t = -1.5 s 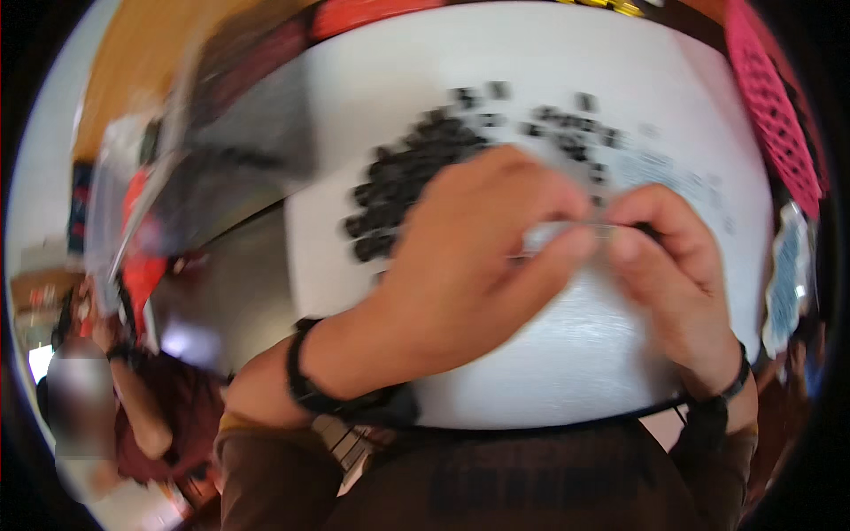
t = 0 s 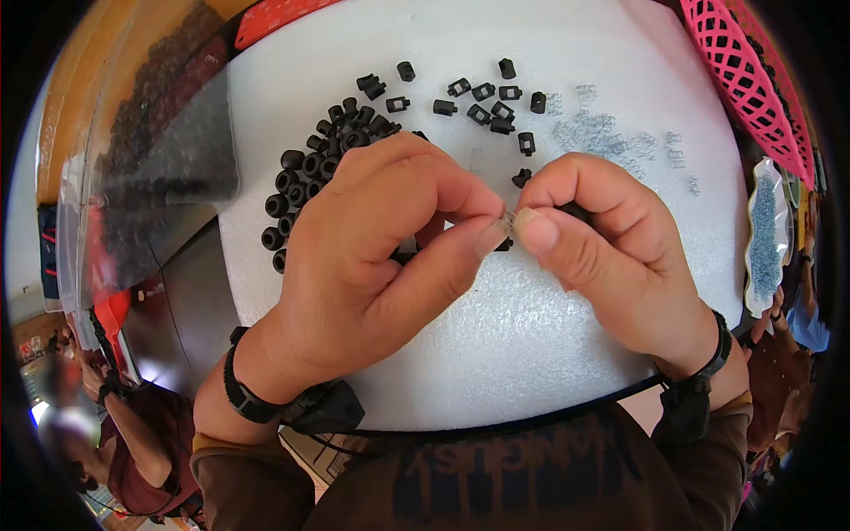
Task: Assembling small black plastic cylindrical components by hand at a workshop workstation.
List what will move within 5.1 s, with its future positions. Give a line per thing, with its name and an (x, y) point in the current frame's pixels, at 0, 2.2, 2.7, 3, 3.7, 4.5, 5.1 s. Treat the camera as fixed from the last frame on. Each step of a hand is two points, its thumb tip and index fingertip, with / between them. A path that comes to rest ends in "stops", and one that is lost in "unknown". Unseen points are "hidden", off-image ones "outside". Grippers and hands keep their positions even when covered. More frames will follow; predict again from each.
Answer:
round black plastic housing: (574, 214) (619, 167) (591, 135) (590, 129) (524, 206) (553, 229) (572, 168)
black slotted plastic plunger: (503, 244) (503, 244) (503, 244) (503, 244) (503, 244) (490, 237) (484, 233)
small metal coil spring: (507, 224) (525, 233) (525, 233) (519, 225) (494, 190) (531, 173) (562, 159)
small metal coil spring: (514, 222) (559, 102) hidden hidden hidden hidden hidden
left hand: (466, 238)/(467, 219) (448, 262)/(487, 231) (469, 252)/(505, 226) (479, 242)/(512, 222) (442, 209)/(461, 171) (445, 233)/(517, 180) (460, 245)/(483, 222)
right hand: (534, 227)/(525, 231) (617, 119)/(582, 128) (594, 138)/(543, 97) (582, 148)/(543, 107) (559, 231)/(490, 175) (577, 233)/(479, 190) (607, 181)/(534, 122)

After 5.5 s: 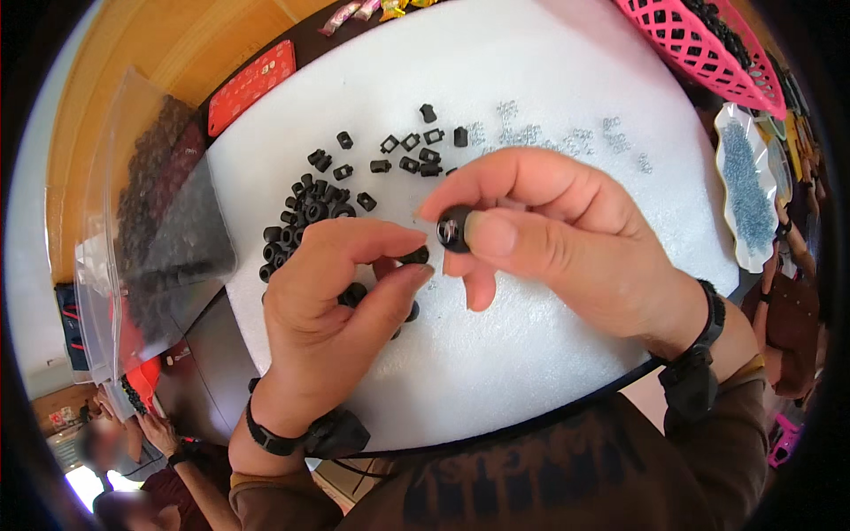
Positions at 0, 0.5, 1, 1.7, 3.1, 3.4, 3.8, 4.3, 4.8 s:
round black plastic housing: (457, 228) (449, 253) (444, 273) (441, 274) (440, 289) (433, 291) (435, 294) (438, 291) (441, 302)
black slotted plastic plunger: (413, 255) (407, 255) (417, 271) (417, 271) hidden hidden hidden hidden (422, 290)
small metal coil spring: (448, 231) (439, 257) hidden hidden hidden hidden hidden hidden hidden
left hand: (416, 279)/(414, 245) (386, 264)/(395, 209) (393, 285)/(403, 233) (403, 290)/(410, 242) (405, 293)/(406, 245) (404, 301)/(409, 250) (408, 301)/(415, 259) (416, 299)/(422, 257) (412, 306)/(408, 270)
right hand: (483, 227)/(426, 206) (483, 234)/(425, 235) (463, 290)/(428, 245) (458, 294)/(436, 256) (460, 301)/(433, 268) (459, 288)/(433, 274) (457, 282)/(439, 280) (461, 279)/(440, 274) (458, 270)/(422, 283)

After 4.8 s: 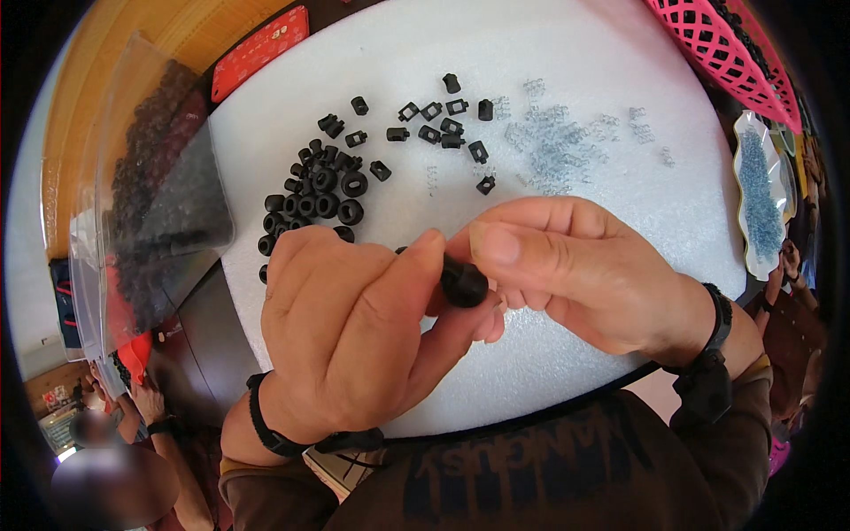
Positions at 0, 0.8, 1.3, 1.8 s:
left hand: (428, 287)/(434, 247) (434, 275)/(442, 232) (451, 282)/(450, 247) (446, 301)/(403, 286)
right hand: (490, 249)/(446, 262) (483, 277)/(442, 276) (487, 285)/(445, 284) (474, 303)/(444, 303)

